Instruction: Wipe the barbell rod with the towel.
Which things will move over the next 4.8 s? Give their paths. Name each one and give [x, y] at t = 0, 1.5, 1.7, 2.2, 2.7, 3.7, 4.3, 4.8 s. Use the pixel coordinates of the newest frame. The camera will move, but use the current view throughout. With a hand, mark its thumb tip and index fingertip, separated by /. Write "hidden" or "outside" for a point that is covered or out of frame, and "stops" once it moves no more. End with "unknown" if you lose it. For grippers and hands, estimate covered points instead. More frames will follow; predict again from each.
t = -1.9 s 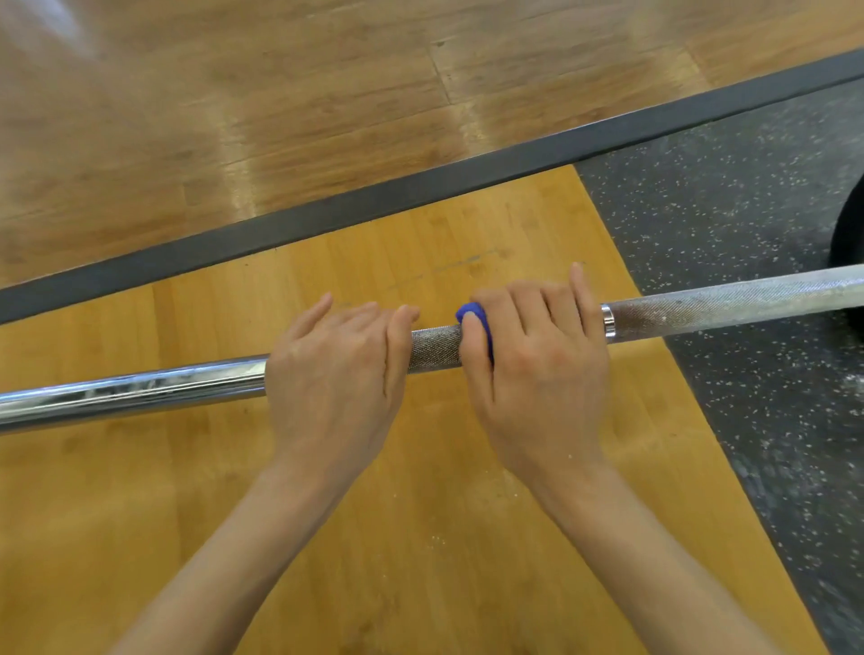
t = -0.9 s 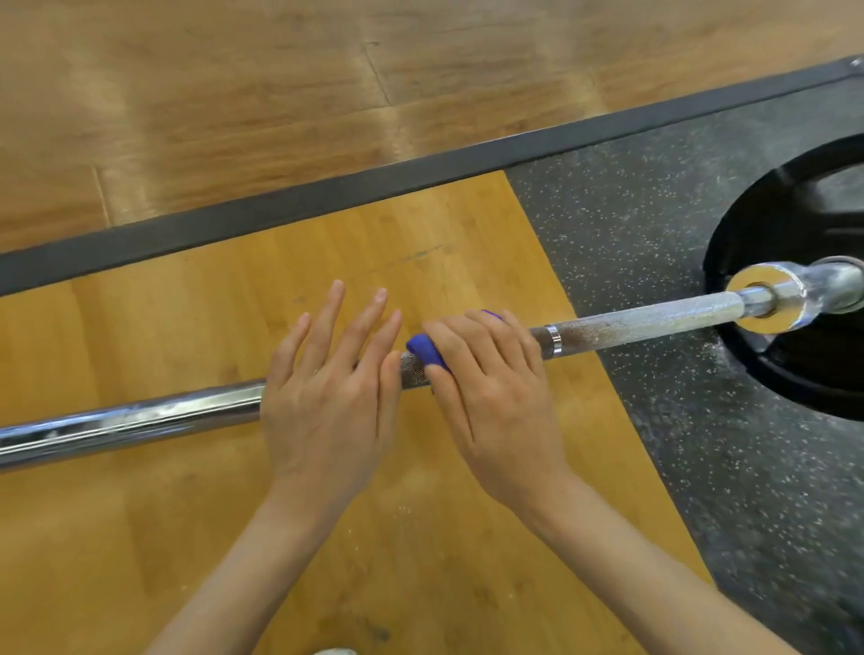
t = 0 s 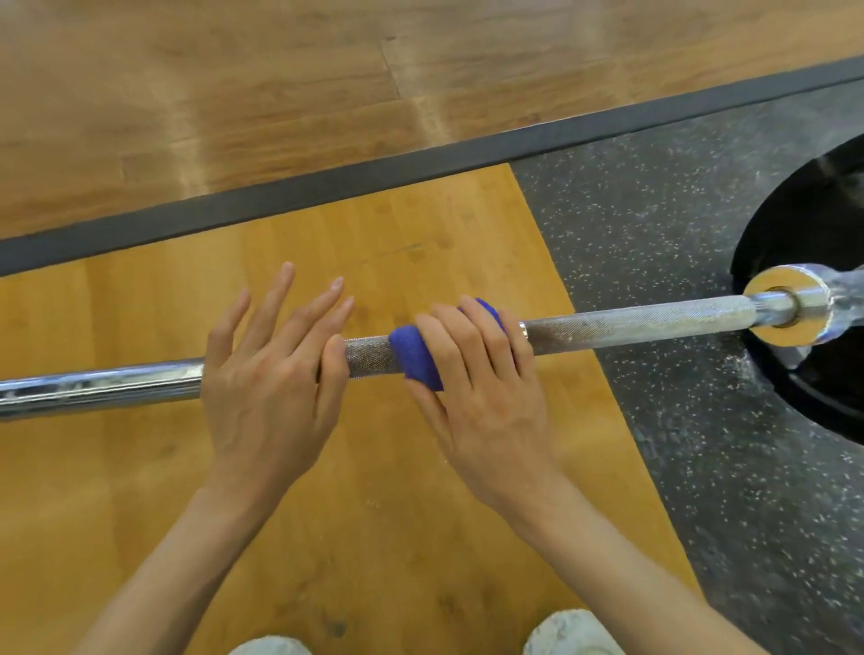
blue towel: [445, 346] [509, 341] [557, 336] [571, 347] [542, 410] [569, 496] [569, 521] [548, 470]
steel barbell with black weight plate: [378, 355] [443, 356] [460, 355] [469, 359] [464, 425] [496, 509] [508, 545] [488, 481]
left hand: [324, 325]/[336, 292] [404, 322]/[410, 297] [406, 319]/[414, 310] [438, 310]/[425, 299] [439, 384]/[437, 337] [466, 487]/[465, 454] [475, 524]/[485, 480] [463, 449]/[466, 433]
right hand: [409, 352]/[428, 332] [485, 313]/[491, 320] [527, 304]/[522, 326] [559, 314]/[545, 323] [488, 366]/[507, 410] [563, 458]/[560, 486] [557, 496]/[555, 507] [525, 464]/[523, 426]

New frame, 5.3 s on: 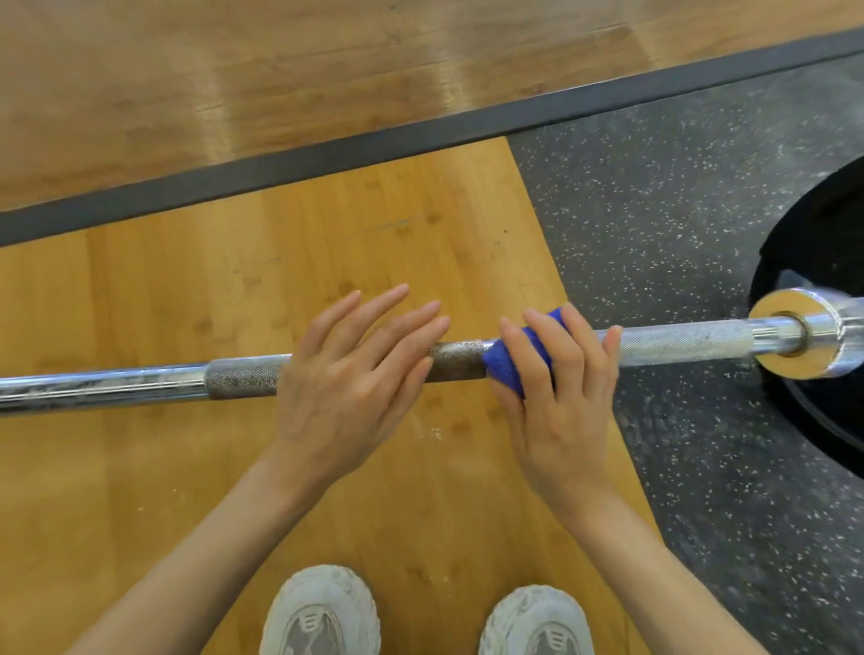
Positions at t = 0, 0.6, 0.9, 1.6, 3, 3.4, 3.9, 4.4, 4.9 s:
blue towel: [527, 352] [534, 284] [498, 269] [520, 280] [611, 307] [603, 315] [608, 315] [563, 308] [588, 282]
steel barbell with black weight plate: [456, 361] [450, 293] [437, 274] [434, 284] [498, 316] [486, 320] [501, 321] [494, 321] [498, 301]
left hand: [418, 340]/[431, 305] [411, 288]/[418, 247] [405, 267]/[416, 233] [401, 277]/[416, 246] [469, 310]/[476, 265] [465, 312]/[462, 256] [467, 316]/[465, 258] [466, 313]/[469, 262] [467, 286]/[471, 249]
right hand: [498, 355]/[511, 310] [503, 295]/[511, 248] [483, 283]/[479, 234] [449, 211]/[470, 257] [591, 284]/[581, 275] [523, 267]/[528, 312] [566, 259]/[587, 298] [537, 279]/[524, 302] [546, 297]/[556, 245]

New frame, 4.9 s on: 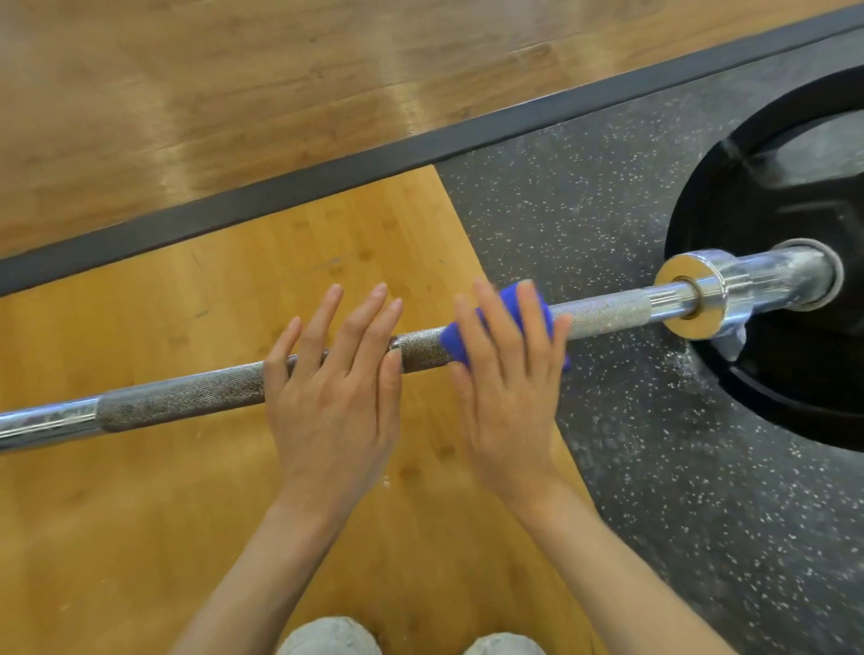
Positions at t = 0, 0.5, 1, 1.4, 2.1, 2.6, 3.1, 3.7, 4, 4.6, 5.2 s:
blue towel: [502, 325] [508, 256] [456, 202] [475, 179] [473, 190] [505, 242] [493, 311] [489, 374] [484, 387] [480, 463] [540, 491]
steel barbell with black weight plate: [416, 351] [406, 287] [386, 232] [383, 204] [386, 219] [402, 277] [413, 341] [413, 400] [418, 416] [420, 486] [447, 504]
left hand: [380, 342]/[385, 298] [369, 275]/[371, 247] [352, 213]/[364, 199] [346, 192]/[353, 160] [350, 214]/[361, 184] [361, 241]/[359, 215] [374, 313]/[362, 262] [388, 380]/[375, 313] [394, 401]/[388, 336] [407, 485]/[399, 404] [421, 473]/[406, 399]
right hand: [462, 345]/[469, 289] [480, 272]/[491, 216] [434, 214]/[432, 176] [463, 158]/[463, 140] [462, 182]/[453, 175] [484, 264]/[487, 215] [461, 315]/[453, 294] [450, 374]/[442, 353] [451, 398]/[441, 377] [447, 424]/[458, 459] [519, 460]/[509, 476]

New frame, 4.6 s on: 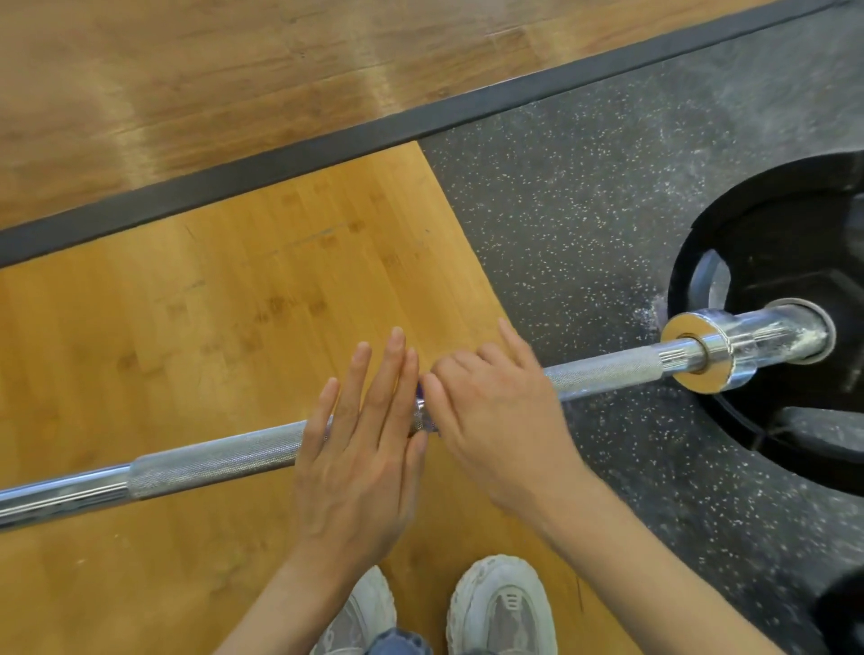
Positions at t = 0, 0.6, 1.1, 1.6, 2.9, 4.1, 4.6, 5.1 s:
blue towel: [473, 392] [526, 410] [524, 457] [546, 453] [567, 438] [565, 432] [624, 401] [582, 343]
steel barbell with black weight plate: [421, 412] [445, 428] [446, 480] [458, 480] [501, 457] [506, 456] [505, 429] [497, 363]
left hand: [410, 411]/[399, 342] [421, 398]/[404, 342] [424, 448]/[416, 386] [426, 452]/[420, 394] [484, 443]/[476, 388] [482, 444]/[476, 392] [484, 412]/[482, 376] [470, 353]/[472, 306]
right hand: [443, 356]/[453, 393] [508, 380]/[498, 405] [473, 428]/[479, 460] [513, 464]/[506, 426] [555, 445]/[543, 394] [551, 417]/[534, 409] [625, 392]/[615, 348] [570, 342]/[570, 301]

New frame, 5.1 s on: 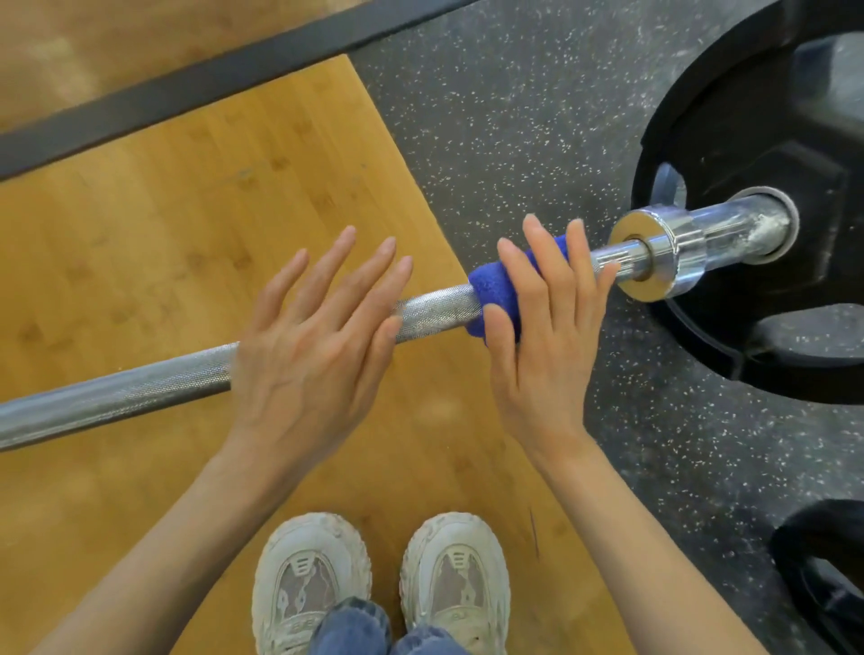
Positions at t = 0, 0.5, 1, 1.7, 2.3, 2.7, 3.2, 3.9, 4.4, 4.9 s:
blue towel: [520, 286] [489, 234] [516, 177] [483, 100] [445, 121] [495, 171] [474, 229] [501, 259] [513, 273] [493, 283]
steel barbell with black weight plate: [421, 315] [419, 262] [406, 211] [389, 154] [382, 157] [399, 196] [409, 246] [425, 284] [421, 300] [428, 300]
left hand: [385, 305]/[391, 249] [396, 292]/[386, 214] [386, 233]/[373, 163] [372, 175]/[352, 115] [353, 134]/[332, 86] [371, 174]/[348, 124] [386, 225]/[363, 167] [393, 251]/[377, 223] [395, 275]/[383, 230] [396, 275]/[388, 238]
right hand: [503, 286]/[509, 237] [462, 249]/[463, 199] [504, 182]/[511, 132] [451, 111]/[447, 77] [420, 84]/[423, 136] [481, 101]/[482, 163] [459, 153]/[466, 215] [464, 188]/[493, 250] [437, 218]/[462, 265] [460, 229]/[477, 284]

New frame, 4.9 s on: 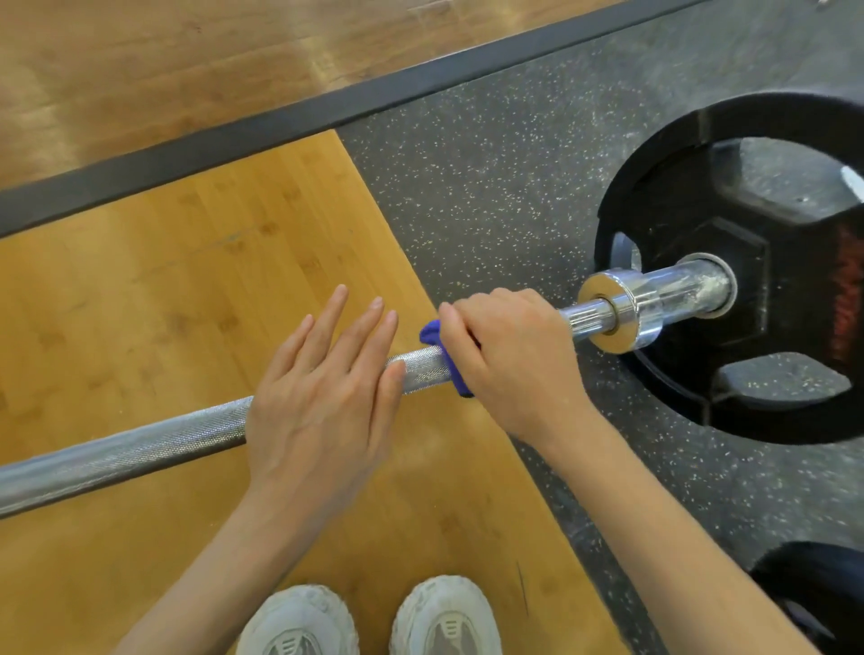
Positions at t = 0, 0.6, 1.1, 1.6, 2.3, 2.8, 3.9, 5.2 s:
blue towel: [479, 351] [526, 337] [536, 321] [569, 304] [536, 244] [485, 220] [480, 152] [448, 77]
steel barbell with black weight plate: [419, 369] [427, 362] [445, 356] [465, 339] [438, 282] [415, 252] [420, 176] [390, 100]
left hand: [390, 348]/[379, 308] [389, 353]/[387, 312] [411, 353]/[402, 302] [444, 339]/[429, 294] [414, 248]/[407, 256] [397, 212]/[403, 239] [404, 187]/[392, 132] [377, 91]/[360, 75]
right hand: [448, 302]/[464, 351] [529, 323]/[518, 290] [506, 321]/[489, 296] [527, 285]/[505, 285] [493, 255]/[492, 209] [475, 227]/[470, 182] [467, 170]/[466, 127] [424, 37]/[427, 81]

